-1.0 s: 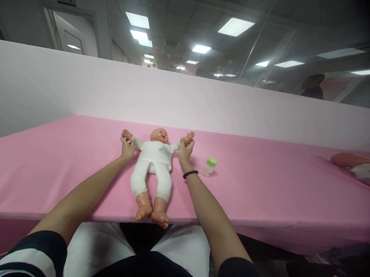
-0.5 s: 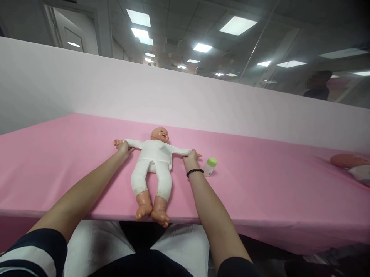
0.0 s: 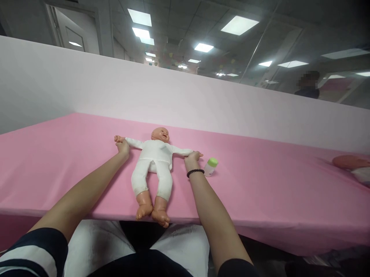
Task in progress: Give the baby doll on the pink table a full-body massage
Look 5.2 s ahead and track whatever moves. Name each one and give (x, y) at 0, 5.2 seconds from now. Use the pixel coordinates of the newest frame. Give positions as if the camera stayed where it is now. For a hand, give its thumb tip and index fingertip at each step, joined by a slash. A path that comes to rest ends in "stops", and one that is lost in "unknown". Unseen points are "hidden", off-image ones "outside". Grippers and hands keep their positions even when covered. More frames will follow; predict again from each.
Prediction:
left hand: (125, 139)/(121, 139) (139, 142)/(138, 134)
right hand: (194, 144)/(193, 146) (186, 135)/(189, 132)

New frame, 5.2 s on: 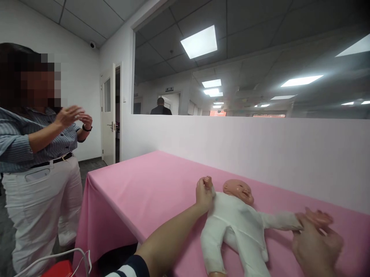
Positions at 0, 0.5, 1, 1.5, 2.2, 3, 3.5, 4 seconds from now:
left hand: (209, 190)/(209, 181) (223, 207)/(228, 205) (223, 208)/(228, 207) (222, 209)/(229, 208) (221, 206)/(227, 202) (222, 203)/(229, 200) (222, 202)/(228, 200) (222, 206)/(229, 208)
right hand: (292, 205)/(299, 201) (247, 219)/(244, 211) (246, 223)/(242, 217) (248, 224)/(241, 214) (245, 220)/(243, 212) (251, 219)/(244, 213) (250, 220)/(247, 214) unknown

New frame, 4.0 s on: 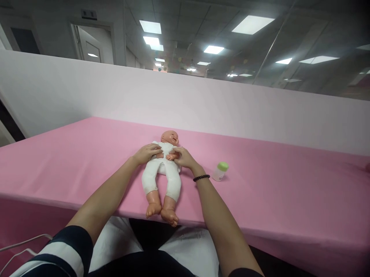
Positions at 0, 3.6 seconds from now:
left hand: (158, 153)/(162, 153) (139, 151)/(127, 143)

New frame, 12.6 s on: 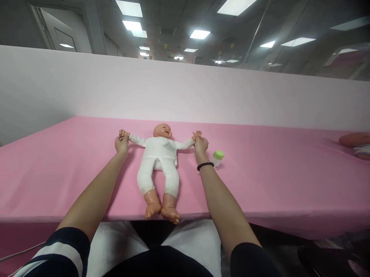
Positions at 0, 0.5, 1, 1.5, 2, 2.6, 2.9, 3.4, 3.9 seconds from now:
right hand: (196, 135)/(195, 137) (178, 133)/(181, 133) (181, 129)/(182, 129) (185, 136)/(188, 135) (188, 167)/(191, 163) (184, 128)/(189, 125) (177, 134)/(177, 135) (179, 131)/(179, 132) (185, 149)/(190, 147)

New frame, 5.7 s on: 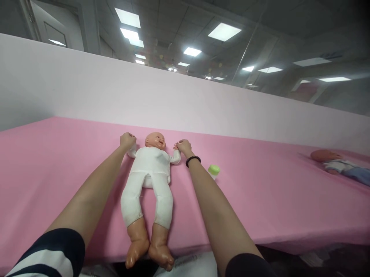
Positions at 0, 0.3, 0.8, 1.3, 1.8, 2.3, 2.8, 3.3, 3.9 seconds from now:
left hand: (134, 139)/(134, 139) (131, 138)/(131, 131) (120, 144)/(118, 137) (122, 162)/(120, 161) (124, 158)/(125, 157) (135, 136)/(136, 133) (138, 146)/(138, 143) (122, 137)/(118, 130) (106, 154)/(105, 153)

